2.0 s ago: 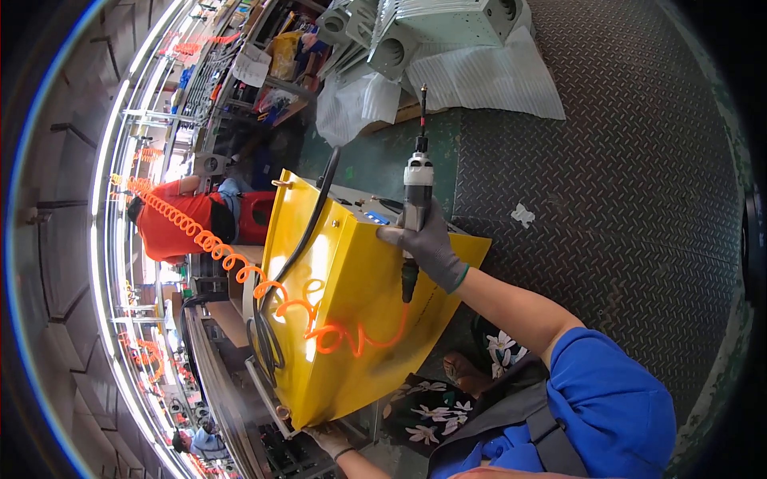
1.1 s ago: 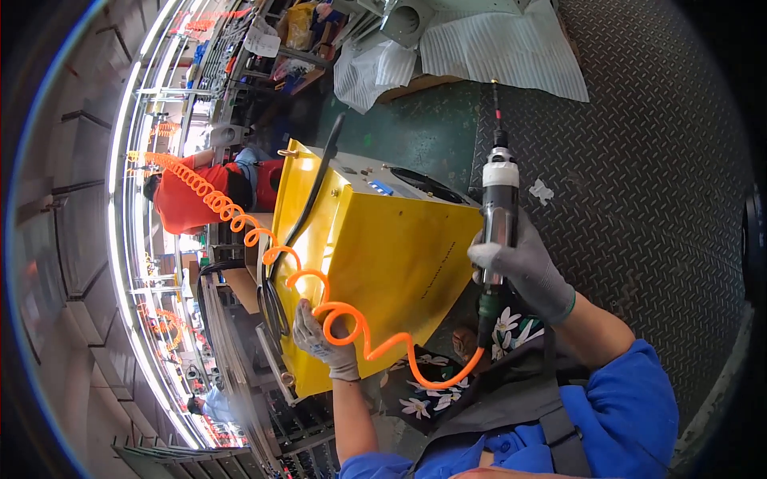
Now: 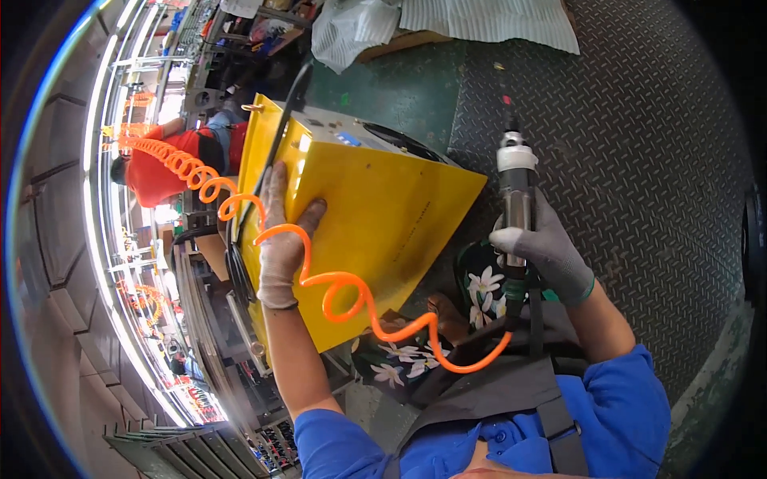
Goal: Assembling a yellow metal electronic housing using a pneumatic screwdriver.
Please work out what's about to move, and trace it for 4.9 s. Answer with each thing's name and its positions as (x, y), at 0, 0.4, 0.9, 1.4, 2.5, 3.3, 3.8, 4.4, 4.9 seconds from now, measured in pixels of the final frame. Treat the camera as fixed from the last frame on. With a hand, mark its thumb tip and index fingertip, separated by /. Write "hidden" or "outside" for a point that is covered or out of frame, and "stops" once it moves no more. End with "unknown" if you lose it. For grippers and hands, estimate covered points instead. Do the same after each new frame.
pneumatic screwdriver with orange coiled hose: (516, 192) (506, 247) (467, 250) (460, 255) (479, 267) (400, 341) (362, 376) (381, 385) (382, 381)
small brass screw: (497, 66) (402, 127) (368, 165) (363, 173) hidden hidden hidden hidden hidden
left hand: (318, 206)/(280, 165) (312, 197)/(279, 164) (311, 195)/(281, 164) (322, 198)/(282, 164) (334, 189)/(293, 159) (199, 372)/(197, 378) (201, 354)/(200, 347) (273, 383)/(276, 378) (317, 362)/(328, 356)
right hand: (499, 236)/(504, 200) (512, 303)/(507, 240) (487, 302)/(477, 237) (468, 319)/(464, 255) (480, 324)/(472, 261) (407, 362)/(412, 338) (360, 402)/(373, 366) (392, 409)/(375, 367) (393, 404)/(376, 365)

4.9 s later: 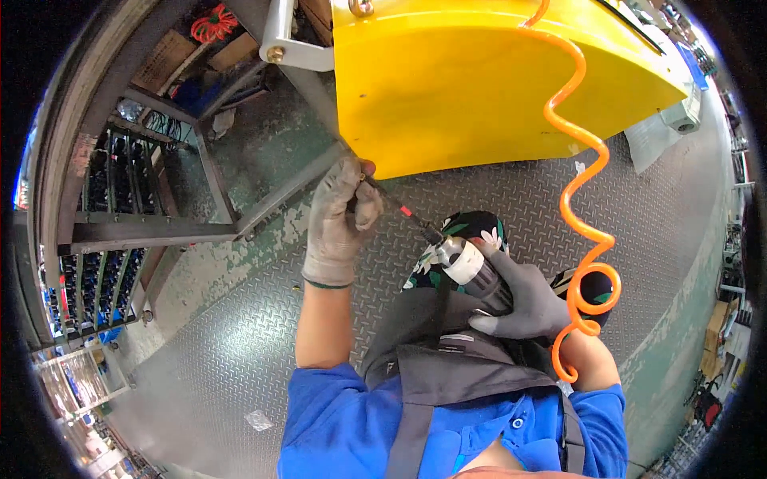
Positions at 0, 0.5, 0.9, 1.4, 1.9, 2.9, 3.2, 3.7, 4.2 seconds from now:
pneumatic screwdriver with orange coiled hose: (475, 273) (464, 278) (442, 230) (420, 243) (390, 243) (388, 234) stops
small brass screw: (363, 176) (357, 182) (367, 99) (361, 98) stops
left hand: (345, 163)/(369, 169) (352, 165)/(360, 169) (356, 115)/(339, 101) (290, 39)/(305, 24) (294, 23)/(313, 29) (289, 27)/(308, 39) (293, 24)/(310, 39) (293, 26)/(309, 40) (295, 31)/(314, 42)
right hand: (478, 324)/(477, 241) (471, 326)/(455, 260) (431, 279)/(448, 204) (405, 281)/(412, 228) (370, 273)/(378, 258) (369, 272)/(374, 261) (372, 266)/(377, 246) (370, 263)/(378, 246) (367, 269)/(379, 261)

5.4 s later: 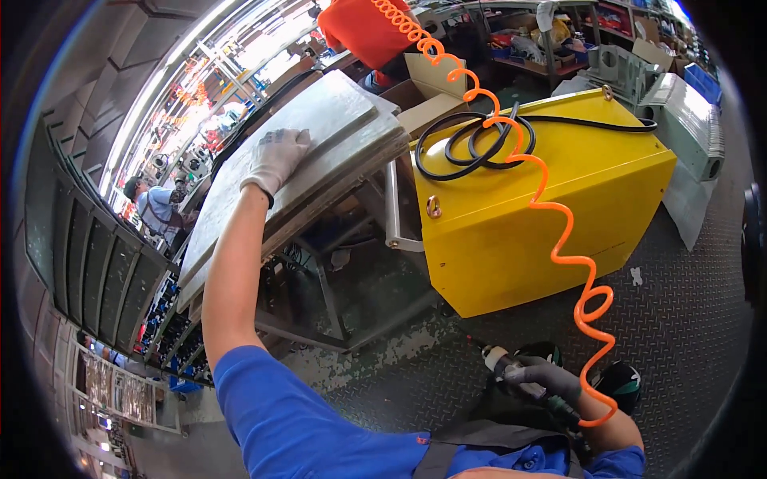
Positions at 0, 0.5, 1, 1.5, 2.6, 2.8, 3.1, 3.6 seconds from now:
pneumatic screwdriver with orange coiled hose: (513, 370) (561, 340) (548, 356) (503, 367) (481, 366) (469, 354) (462, 354) (457, 358)
small brass screw: hidden hidden hidden (450, 319) (449, 301) (445, 285) stops
left hand: (307, 134)/(296, 141) (426, 248)/(428, 278) (468, 311)/(478, 312) (441, 314)/(452, 311) (440, 303)/(449, 306) (422, 290)/(425, 294) (432, 288)/(430, 281) (433, 282)/(432, 278)
right hand: (510, 376)/(503, 375) (569, 349)/(547, 345) (548, 373)/(541, 352) (501, 391)/(503, 356) (471, 391)/(488, 355) (458, 380)/(473, 340) (447, 376)/(465, 341) (447, 373)/(452, 352)

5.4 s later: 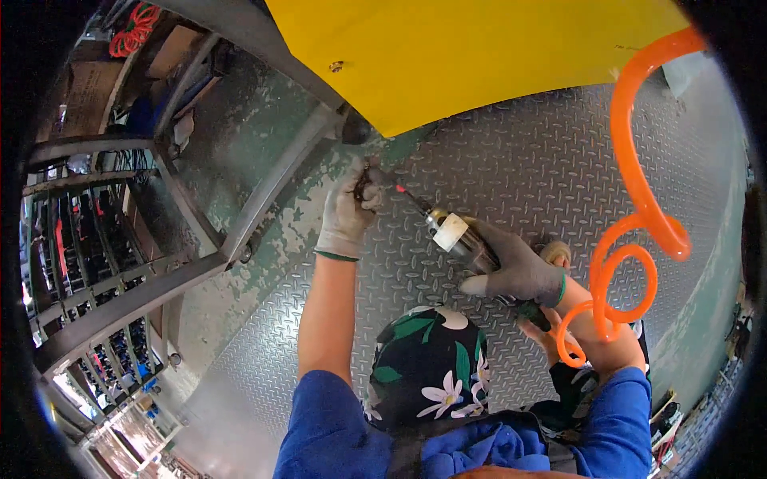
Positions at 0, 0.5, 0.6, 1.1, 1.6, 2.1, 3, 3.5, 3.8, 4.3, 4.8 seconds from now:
pneumatic screwdriver with orange coiled hose: (465, 244) (463, 252) (469, 254) (451, 255) (431, 211) (444, 212) (446, 222) (470, 227) (523, 249) (554, 265) (557, 289)
small brass screw: hidden (366, 182) (365, 194) (373, 174) (381, 152) (391, 128) (395, 146) (397, 155) (438, 174) (477, 178) (489, 182)
left hand: (359, 161)/(376, 160) (355, 174)/(369, 177) (357, 180)/(365, 185) (360, 151)/(360, 148) (354, 128)/(347, 119) (357, 119)/(358, 113) (360, 168)/(368, 167) (379, 134)/(379, 127) (383, 135)/(376, 119) (405, 155)/(408, 143) (426, 168)/(417, 148)
right hand: (469, 290)/(463, 225) (472, 293)/(458, 241) (476, 290)/(456, 253) (443, 280)/(445, 229) (424, 252)/(437, 196) (429, 253)/(443, 189) (442, 265)/(440, 203) (468, 262)/(466, 207) (521, 286)/(518, 228) (550, 299)/(548, 246) (553, 330)/(554, 277)

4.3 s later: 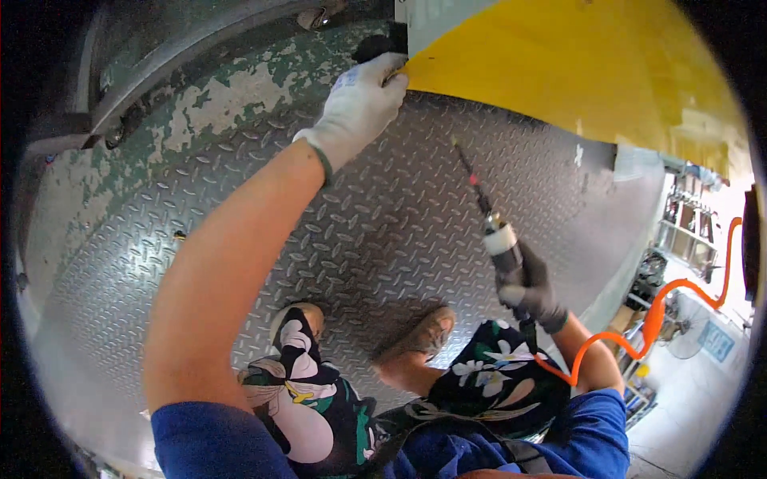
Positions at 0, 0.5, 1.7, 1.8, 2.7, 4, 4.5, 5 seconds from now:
pneumatic screwdriver with orange coiled hose: (507, 261) (519, 285) (506, 333) (505, 333) (439, 271) (427, 203) (408, 245) (431, 285)
small brass screw: (454, 141) (472, 149) (456, 207) (449, 205) hidden hidden hidden hidden
left hand: (405, 71)/(407, 65) (414, 99)/(411, 76) (453, 170)/(452, 151) (455, 179)/(453, 158) (405, 126)/(403, 123) (599, 149)/(565, 182) (513, 229)/(451, 182) (358, 230)/(352, 251)
right hand: (501, 296)/(497, 241) (516, 329)/(509, 273) (487, 378)/(499, 309) (486, 381)/(495, 309) (428, 271)/(418, 272) (474, 144)/(442, 122) (400, 229)/(395, 237) (437, 326)/(402, 275)

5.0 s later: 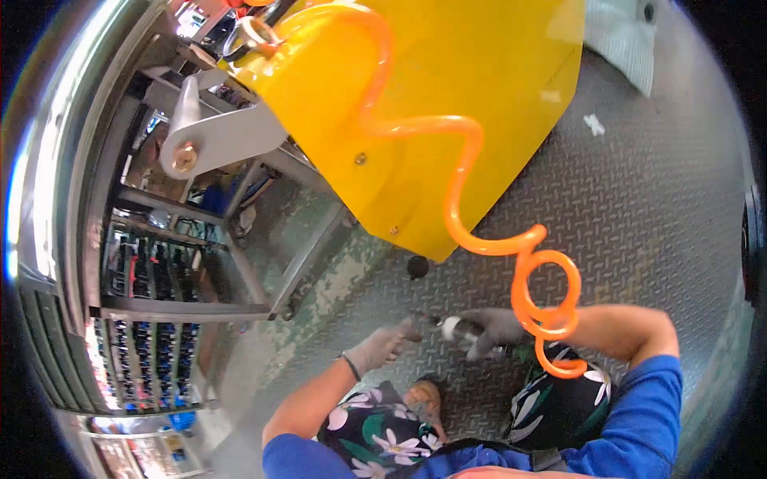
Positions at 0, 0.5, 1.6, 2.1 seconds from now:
pneumatic screwdriver with orange coiled hose: (470, 333) (458, 324) (523, 329) (517, 318)
left hand: (406, 317)/(420, 331) (393, 325)/(401, 312) (399, 264)/(385, 252) (406, 239)/(389, 220)
right hand: (478, 360)/(452, 334) (473, 378)/(421, 301) (541, 378)/(519, 307) (526, 363)/(513, 290)

